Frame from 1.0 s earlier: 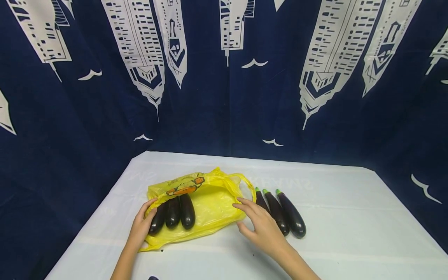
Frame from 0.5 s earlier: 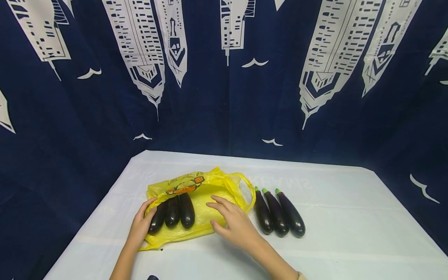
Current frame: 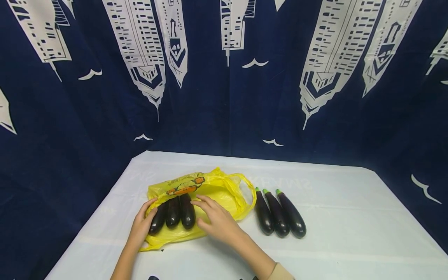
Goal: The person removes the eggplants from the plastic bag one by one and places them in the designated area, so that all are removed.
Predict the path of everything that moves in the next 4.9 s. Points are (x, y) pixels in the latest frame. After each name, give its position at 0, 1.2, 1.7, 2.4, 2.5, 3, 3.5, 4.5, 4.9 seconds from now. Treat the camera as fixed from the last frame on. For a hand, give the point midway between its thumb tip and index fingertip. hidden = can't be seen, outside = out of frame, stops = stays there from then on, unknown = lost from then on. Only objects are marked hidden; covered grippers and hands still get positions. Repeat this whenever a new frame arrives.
dark purple eggplant: (187, 211) (187, 209) (188, 208) (190, 210) (191, 211) (197, 212) (205, 214) (219, 215) (227, 215)
right hand: (199, 210) (184, 215) (189, 217) (194, 222) (195, 223) (202, 225) (211, 226) (225, 229) (234, 229)

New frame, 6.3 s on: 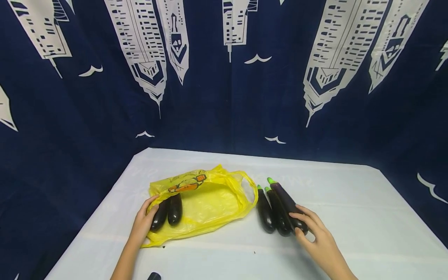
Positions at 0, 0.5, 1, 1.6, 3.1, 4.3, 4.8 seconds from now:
dark purple eggplant: (288, 205) (310, 202) (306, 208) stops
right hand: (296, 220) (318, 214) (314, 217) (312, 222) (290, 216) (245, 212) (227, 212)

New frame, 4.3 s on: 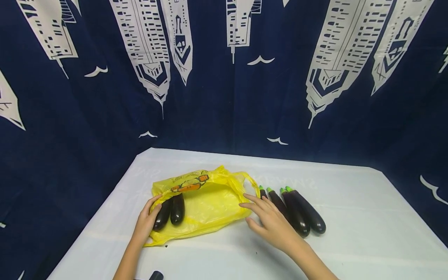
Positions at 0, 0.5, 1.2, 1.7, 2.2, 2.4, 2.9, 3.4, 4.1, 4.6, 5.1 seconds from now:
right hand: (247, 212) (230, 212) (202, 212) (191, 212) (182, 211) (181, 210) (178, 211) (175, 213) (175, 218) (178, 221) (181, 221)

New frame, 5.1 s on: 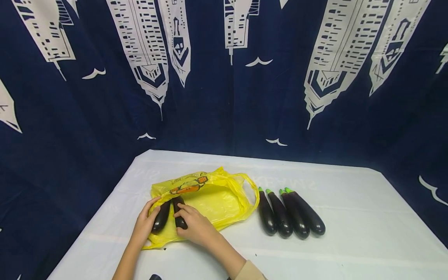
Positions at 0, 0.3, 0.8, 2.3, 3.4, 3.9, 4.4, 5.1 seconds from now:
dark purple eggplant: (179, 212) (181, 212) (183, 214) (196, 219) (218, 222) (239, 221) (258, 217) (290, 205)
right hand: (180, 223) (181, 223) (184, 225) (200, 233) (223, 237) (243, 238) (265, 237) (297, 221)

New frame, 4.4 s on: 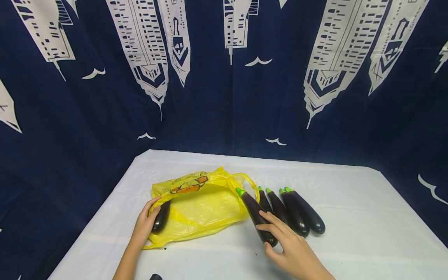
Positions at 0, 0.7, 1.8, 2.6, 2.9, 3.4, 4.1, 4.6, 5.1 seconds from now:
dark purple eggplant: (258, 216) (290, 204) (319, 201) (319, 206) stops
right hand: (265, 236) (297, 220) (325, 210) (326, 217) (325, 212) (311, 211) (285, 215) (264, 221) (241, 223)

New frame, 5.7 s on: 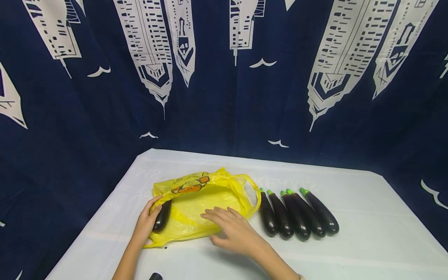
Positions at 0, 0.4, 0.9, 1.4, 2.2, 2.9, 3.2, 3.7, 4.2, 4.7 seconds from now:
dark purple eggplant: (162, 216) (162, 216) (162, 216) (162, 217) (162, 216) (168, 214) (172, 213) (175, 214) (179, 216) (183, 218)
right hand: (210, 226) (191, 230) (174, 229) (164, 225) (162, 223) (169, 220) (174, 218) (180, 221) (185, 223) (190, 228)

